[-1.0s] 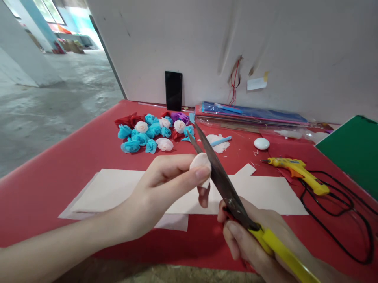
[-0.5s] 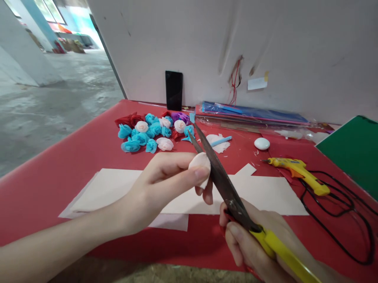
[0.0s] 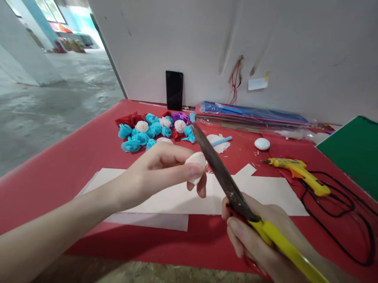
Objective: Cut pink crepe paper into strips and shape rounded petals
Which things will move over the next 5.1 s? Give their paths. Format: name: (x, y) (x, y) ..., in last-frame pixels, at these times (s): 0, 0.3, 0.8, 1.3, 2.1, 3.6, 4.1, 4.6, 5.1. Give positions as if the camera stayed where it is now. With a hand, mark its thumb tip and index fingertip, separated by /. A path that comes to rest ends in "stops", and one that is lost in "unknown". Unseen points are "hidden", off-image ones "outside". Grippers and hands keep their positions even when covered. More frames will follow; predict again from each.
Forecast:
scissors with red and yellow handles: (239, 204) (238, 198) (234, 202) (235, 201) (236, 198) (268, 171) (262, 172) (263, 172) (285, 167)
folded pale pink crepe paper petal: (196, 166) (198, 177) (190, 180) (191, 178) (191, 177) (219, 183) (224, 193) (225, 195) (228, 193)
left hand: (206, 169)/(196, 201) (209, 179)/(201, 212) (199, 180)/(202, 212) (199, 178)/(198, 212) (203, 178)/(193, 212) (225, 186)/(229, 207) (230, 201)/(244, 189) (228, 196)/(257, 192) (223, 193)/(226, 198)
right hand: (221, 219)/(221, 220) (232, 212)/(222, 214) (234, 214)/(222, 219) (235, 213)/(222, 216) (233, 206)/(233, 224) (237, 192)/(236, 182) (236, 199)/(231, 191) (235, 203)/(236, 202) (235, 192)/(237, 203)

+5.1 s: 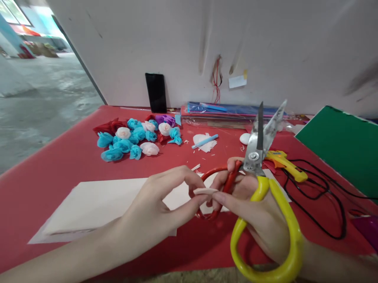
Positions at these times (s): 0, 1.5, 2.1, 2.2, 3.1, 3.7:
scissors with red and yellow handles: (253, 160) (264, 163) (266, 164) (264, 164) (225, 171) (236, 170)
folded pale pink crepe paper petal: (206, 192) (209, 193) (207, 196) (207, 195) (210, 205) (201, 202)
left hand: (203, 193)/(205, 197) (203, 188)/(217, 196) (207, 199)/(207, 184) (211, 201)/(209, 195) (208, 221)/(208, 192) (210, 207)/(204, 230)
right hand: (210, 190)/(213, 201) (218, 197)/(228, 197) (216, 195)/(236, 186) (216, 193)/(232, 196) (214, 201)/(219, 218) (212, 200)/(226, 220)

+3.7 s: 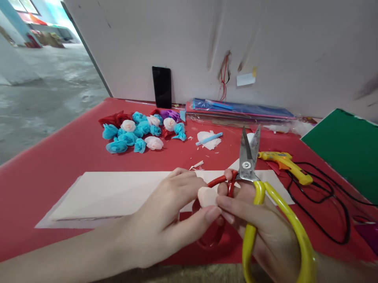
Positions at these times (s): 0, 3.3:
scissors with red and yellow handles: (246, 168) (222, 187)
folded pale pink crepe paper petal: (208, 198) (189, 158)
left hand: (218, 204)/(210, 225) (192, 158)/(196, 179)
right hand: (220, 196)/(234, 217) (213, 198)/(214, 219)

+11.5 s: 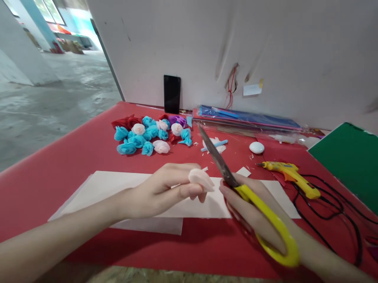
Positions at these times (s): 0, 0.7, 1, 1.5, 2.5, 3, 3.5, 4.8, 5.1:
scissors with red and yellow handles: hidden (209, 190) (206, 194) (211, 197) stops
folded pale pink crepe paper petal: (201, 180) (208, 236) (202, 234) (203, 217) (219, 239) (219, 239) (219, 235) (222, 207) (221, 210)
left hand: (202, 186)/(210, 209) (208, 216)/(213, 226) (210, 222)/(213, 224) (208, 220)/(214, 215) (224, 246)/(233, 251) (225, 245)/(235, 249) (222, 240)/(235, 246) (216, 207)/(212, 215) (218, 210)/(213, 219)

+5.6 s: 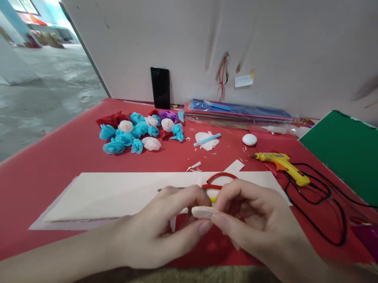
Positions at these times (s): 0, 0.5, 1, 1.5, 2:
folded pale pink crepe paper petal: (204, 212) (204, 202) (202, 199) (200, 191) (193, 180)
left hand: (204, 218)/(208, 223) (205, 210)/(200, 236) (206, 204)/(203, 233) (208, 194)/(200, 226) (201, 180)/(189, 219)
right hand: (208, 216)/(220, 221) (205, 203)/(218, 211) (207, 200)/(217, 209) (204, 192)/(213, 202) (223, 201)/(204, 194)

